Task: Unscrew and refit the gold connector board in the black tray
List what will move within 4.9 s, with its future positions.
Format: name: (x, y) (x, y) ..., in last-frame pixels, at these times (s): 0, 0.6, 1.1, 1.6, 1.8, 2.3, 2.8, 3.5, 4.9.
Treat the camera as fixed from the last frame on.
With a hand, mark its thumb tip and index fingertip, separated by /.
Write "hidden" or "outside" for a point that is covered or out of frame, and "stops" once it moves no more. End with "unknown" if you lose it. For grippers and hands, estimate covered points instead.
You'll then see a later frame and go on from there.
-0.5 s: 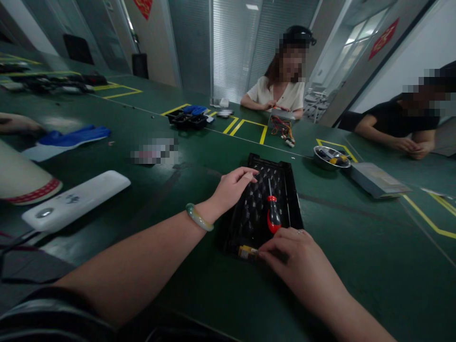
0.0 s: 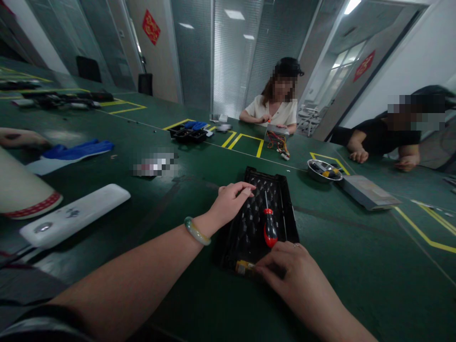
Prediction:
red and black screwdriver: (269, 222) (270, 222) (286, 219) (319, 218) (319, 221) (329, 221) (331, 221) (322, 220) (332, 235)
left hand: (249, 189)/(255, 189) (250, 208)/(257, 210) (253, 206)/(254, 211) (258, 201)/(258, 203) (262, 196)/(262, 200) (265, 197)/(263, 198) (265, 196)/(262, 198) (257, 188)/(254, 186) (250, 188)/(257, 192)
right hand: (263, 268)/(258, 272) (271, 249)/(266, 224) (289, 234)/(282, 218) (361, 222)/(332, 217) (359, 222)/(330, 219) (383, 230)/(346, 221) (391, 231)/(349, 220) (338, 222)/(326, 215) (354, 227)/(338, 225)

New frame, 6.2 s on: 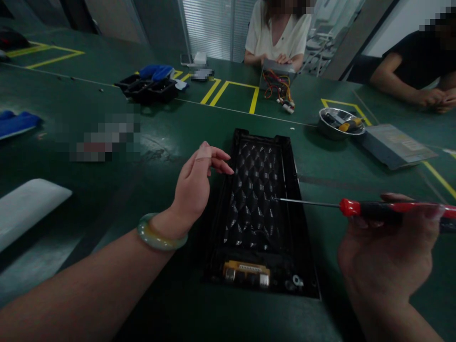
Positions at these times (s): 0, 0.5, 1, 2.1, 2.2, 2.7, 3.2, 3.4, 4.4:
red and black screwdriver: (374, 210) (365, 205) (374, 213) (355, 195) (355, 195) (354, 195) stops
left hand: (206, 144)/(228, 159) (248, 176)/(255, 172) (254, 202)/(260, 197) (211, 149)/(220, 148) (211, 148)/(221, 149) (215, 150)/(224, 157) (218, 153)/(227, 160) (218, 153)/(228, 159) (253, 273)/(240, 269)
right hand: (436, 203)/(394, 202) (416, 207)/(389, 198) (429, 215)/(398, 207) (384, 195)/(381, 200) (388, 195)/(381, 202) (385, 195)/(378, 204) (382, 195)/(378, 204) (383, 195)/(379, 205) (383, 194)/(375, 201)

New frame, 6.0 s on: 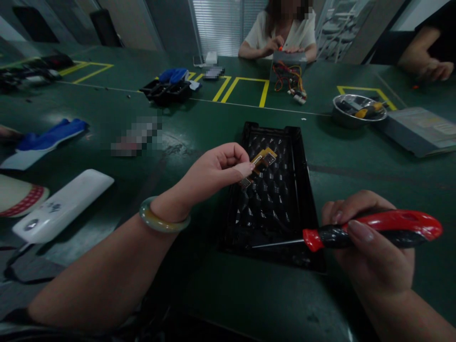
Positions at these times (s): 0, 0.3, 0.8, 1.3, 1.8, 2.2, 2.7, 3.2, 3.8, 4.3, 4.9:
red and black screwdriver: (353, 235) (365, 207) (369, 196) (357, 195) (352, 195) (353, 195) (351, 196) (348, 212) (323, 216) (330, 208) (339, 208)
gold connector board: (258, 164) (265, 172) (268, 226) (264, 246) (263, 250) (263, 249) (257, 249) stops
left hand: (253, 168)/(246, 169) (255, 177)/(256, 174) (253, 224)/(254, 226) (255, 241)/(257, 244) (255, 244)/(253, 249) (255, 245)/(253, 249) (259, 229)/(256, 232) (257, 176)/(251, 183) (254, 175)/(252, 181) (251, 224)/(249, 214) (244, 229)/(245, 231)
right hand: (349, 220)/(350, 220) (382, 195)/(380, 201) (394, 180)/(388, 190) (381, 179)/(376, 189) (372, 178)/(366, 187) (370, 178)/(367, 188) (369, 178)/(368, 188) (368, 192)/(363, 199) (335, 195)/(334, 203) (339, 187)/(344, 196) (358, 186)/(356, 196)

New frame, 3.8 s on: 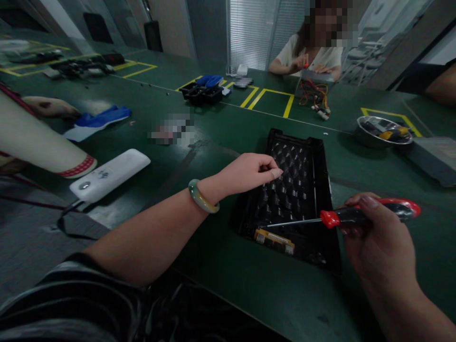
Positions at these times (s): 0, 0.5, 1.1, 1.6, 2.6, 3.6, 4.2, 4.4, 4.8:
red and black screwdriver: (346, 217) (352, 212) (361, 212) (353, 219) (352, 221) (365, 240) (362, 241) (321, 217) (321, 194)
left hand: (281, 173)/(276, 179) (278, 213)/(274, 207) (267, 219)/(267, 222) (267, 223)/(264, 226) (266, 224)/(257, 220) (258, 223)/(254, 223) (260, 228)/(258, 222) stops
right hand: (360, 198)/(357, 206) (363, 192)/(366, 203) (382, 193)/(379, 203) (365, 195)/(360, 209) (364, 201)/(359, 212) (364, 227)/(361, 230) (327, 243)/(342, 233) (296, 230)/(305, 210) (306, 208)/(305, 161)

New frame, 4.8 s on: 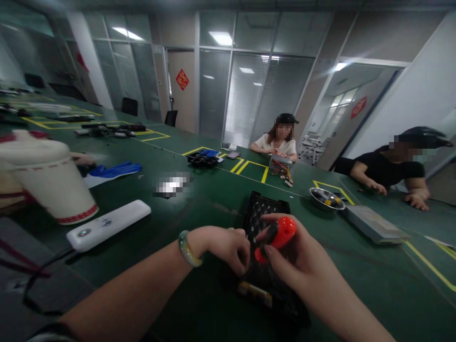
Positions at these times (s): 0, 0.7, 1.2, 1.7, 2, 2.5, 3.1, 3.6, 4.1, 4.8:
red and black screwdriver: (274, 237) (278, 238) (314, 226) (298, 230) (301, 228) (318, 223) (327, 220) (301, 225) stops
right hand: (267, 245)/(266, 220) (268, 254)/(268, 228) (302, 235)/(304, 218) (291, 238)/(289, 224) (292, 234)/(292, 221) (316, 219)/(319, 209) (326, 217)/(332, 209) (295, 227)/(297, 217) (292, 229)/(297, 222) (294, 228)/(299, 222)

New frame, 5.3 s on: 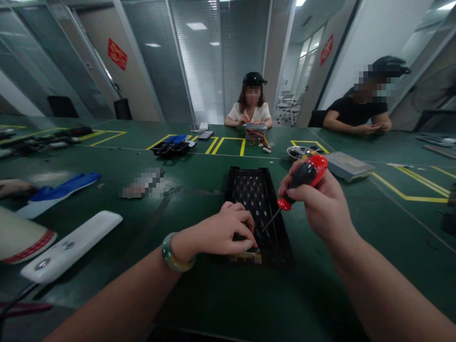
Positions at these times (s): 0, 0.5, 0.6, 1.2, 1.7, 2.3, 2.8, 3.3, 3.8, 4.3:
red and black screwdriver: (295, 189) (293, 210) (290, 211) (292, 214) (285, 211) (280, 213) (285, 216) (307, 189) (276, 199) (283, 194)
left hand: (252, 244)/(255, 250) (250, 248)/(253, 252) (250, 248)/(254, 252) (249, 247)/(252, 251) (249, 247)/(252, 251) (248, 250)/(254, 251) (249, 251)/(254, 250) (248, 227)/(254, 230) (231, 193)/(234, 195) (234, 197)/(237, 200)
right hand: (290, 191)/(294, 174) (285, 213)/(292, 196) (281, 215)/(288, 197) (285, 216)/(292, 197) (274, 212)/(283, 195) (281, 219)/(271, 196) (265, 233)/(273, 217) (306, 184)/(305, 182) (270, 200)/(271, 194) (282, 192)/(283, 189)

